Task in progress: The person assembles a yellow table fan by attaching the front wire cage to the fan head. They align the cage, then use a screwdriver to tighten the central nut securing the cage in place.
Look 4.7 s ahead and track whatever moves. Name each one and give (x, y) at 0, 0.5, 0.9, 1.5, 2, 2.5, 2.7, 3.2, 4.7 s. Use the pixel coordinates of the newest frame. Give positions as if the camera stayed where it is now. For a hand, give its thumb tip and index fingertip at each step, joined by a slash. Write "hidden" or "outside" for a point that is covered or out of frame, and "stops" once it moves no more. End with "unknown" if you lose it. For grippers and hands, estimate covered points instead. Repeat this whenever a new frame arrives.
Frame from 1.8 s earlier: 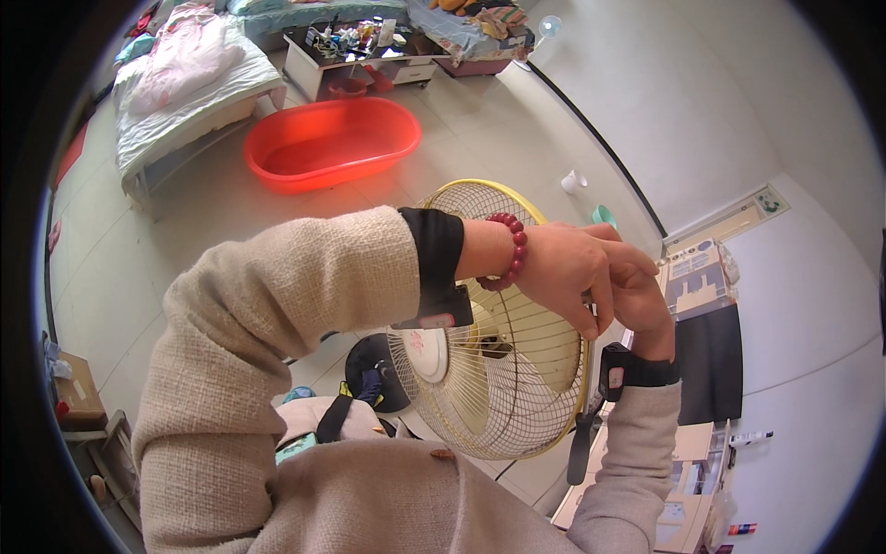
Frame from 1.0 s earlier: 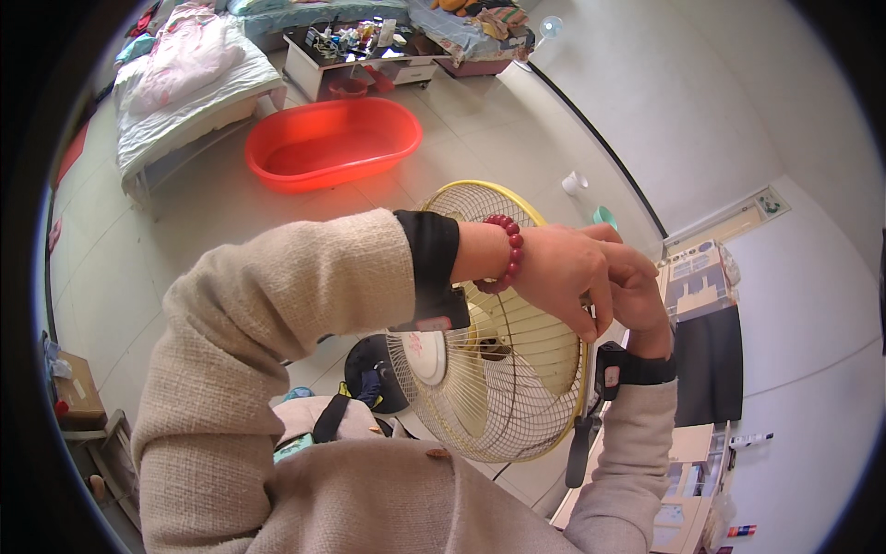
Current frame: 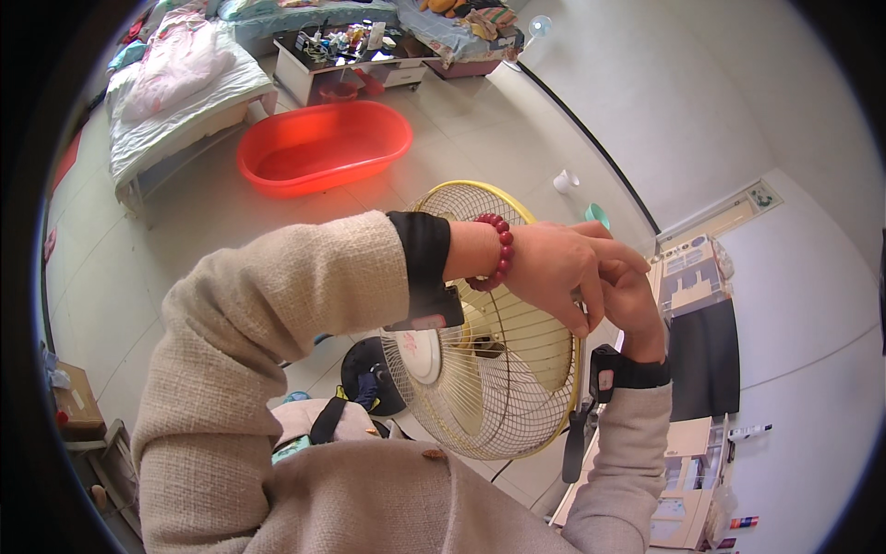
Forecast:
left hand: (574, 327)/(580, 327) (571, 325)/(578, 325) (568, 322)/(576, 321) (571, 322)/(579, 324) (570, 320)/(580, 321) (572, 319)/(580, 318) (571, 320)/(580, 316) (569, 318)/(585, 316) (567, 266)/(571, 265)
right hand: (576, 281)/(569, 266) (573, 284)/(564, 263) (568, 279)/(558, 262) (578, 286)/(568, 272) (592, 286)/(582, 268) (531, 475)/(594, 427) (538, 439)/(589, 424) (553, 428)/(584, 421) (552, 427)/(585, 419)

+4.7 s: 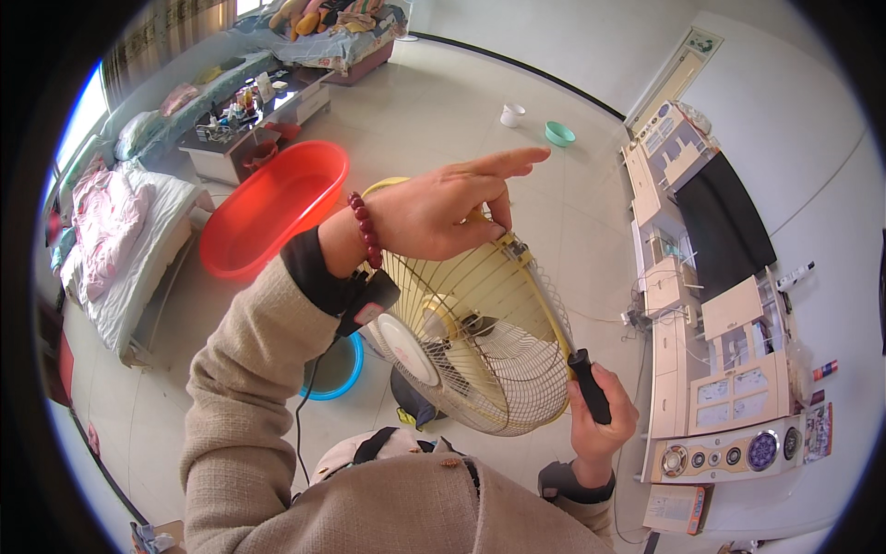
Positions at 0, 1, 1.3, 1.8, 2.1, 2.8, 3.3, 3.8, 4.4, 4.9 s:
black-handled screwdriver: (579, 360) (580, 356) (581, 355) (582, 354) (582, 352) (581, 352) (582, 351) (582, 351) (597, 344) (608, 336)
right hand: (567, 384)/(593, 368) (570, 383)/(596, 366) (571, 382)/(595, 367) (569, 381)/(596, 364) (569, 379)/(596, 361) (569, 378)/(597, 360) (568, 378)/(597, 358) (569, 378)/(599, 359) (588, 372)/(615, 347) (604, 370)/(628, 347)

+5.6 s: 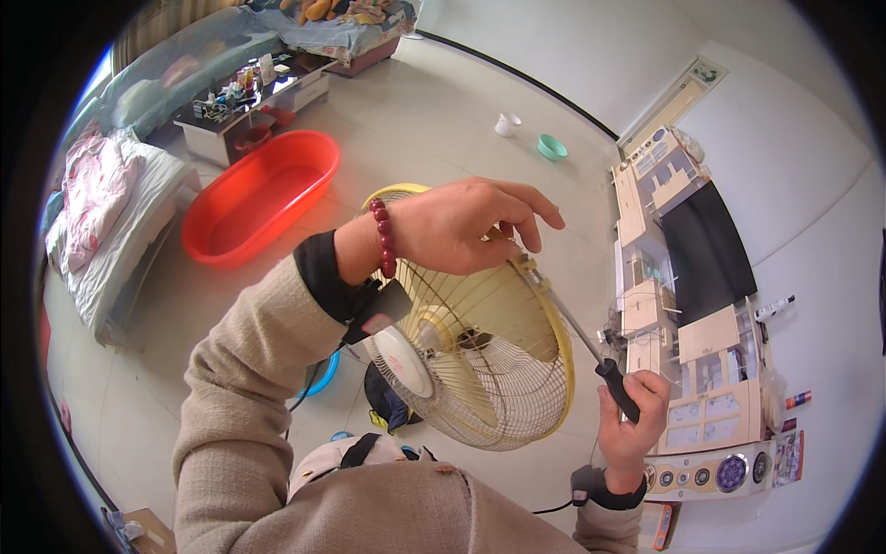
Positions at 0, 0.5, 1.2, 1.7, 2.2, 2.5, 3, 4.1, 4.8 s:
left hand: (509, 251)/(520, 249) (517, 251)/(518, 250) (514, 247)/(532, 241) (519, 248)/(532, 244) (521, 245)/(525, 239) (525, 242)/(519, 238) (522, 255)/(525, 248) stops

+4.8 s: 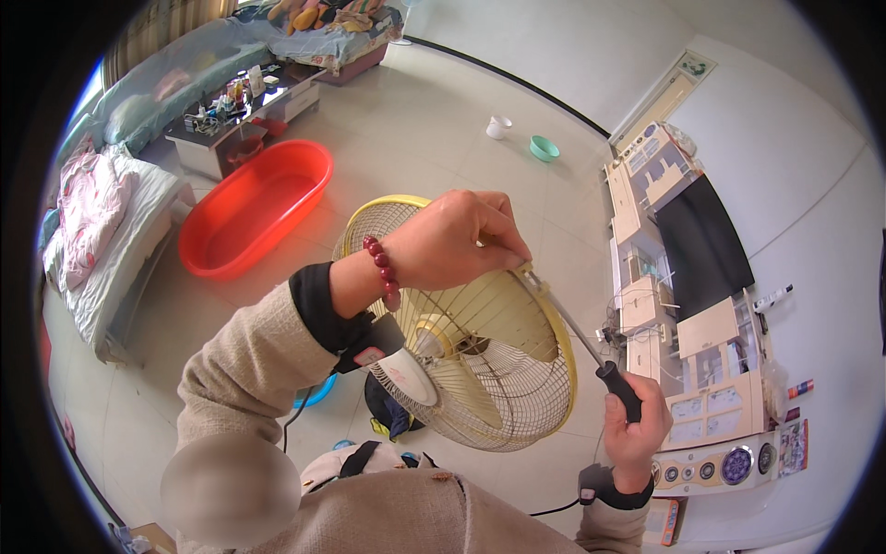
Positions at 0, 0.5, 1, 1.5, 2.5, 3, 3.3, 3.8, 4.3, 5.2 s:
right hand: (604, 394)/(627, 376) (605, 392)/(636, 371) (601, 390)/(620, 374) (599, 392)/(623, 375) (605, 383)/(619, 366) (597, 383)/(602, 367) (603, 378)/(619, 365) (610, 376)/(604, 357) (597, 386)/(609, 366) (602, 389)/(599, 365)

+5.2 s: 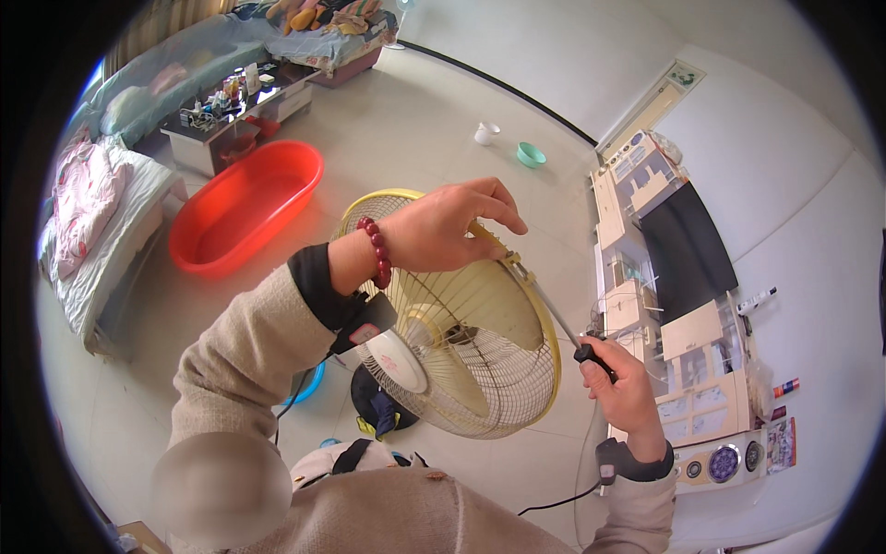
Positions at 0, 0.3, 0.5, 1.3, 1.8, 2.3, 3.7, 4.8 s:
black-handled screwdriver: (581, 350) (582, 346) (587, 345) (590, 348) (583, 361) (597, 342) (589, 352) (594, 341)
left hand: (497, 253)/(519, 236) (495, 265)/(511, 247) (502, 264)/(510, 254) (501, 263)/(508, 250) (503, 264)/(512, 251) (503, 262)/(509, 253) (504, 262)/(513, 250) (511, 261)/(519, 249)
right hand: (584, 365)/(581, 344) (581, 361)/(586, 333) (586, 356)/(598, 324) (584, 362)/(600, 346) (590, 365)/(571, 374) (597, 355)/(610, 338) (579, 368)/(583, 346) (591, 356)/(600, 329)

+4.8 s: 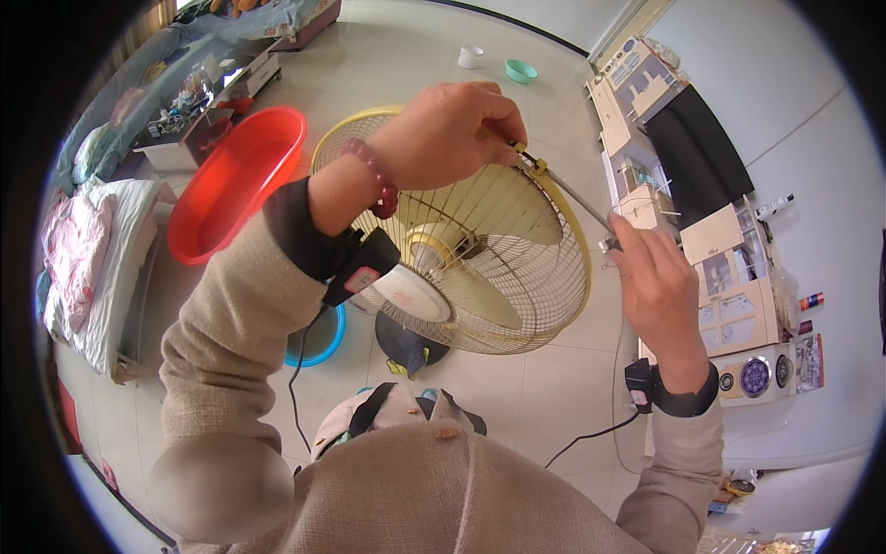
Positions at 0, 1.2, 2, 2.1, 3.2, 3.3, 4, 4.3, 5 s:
black-handled screwdriver: (615, 235) (576, 193) (564, 178) (558, 175) (552, 183) stops
left hand: (503, 153)/(511, 139) (519, 140)/(519, 133) (516, 145)/(518, 131) (512, 146)/(513, 132) (501, 139)/(504, 135) (502, 139)/(506, 134) (496, 140)/(505, 135) stops
right hand: (614, 253)/(620, 220) (582, 215)/(575, 175) (571, 198)/(564, 167) (570, 199)/(564, 168) (560, 206)/(559, 172) stops

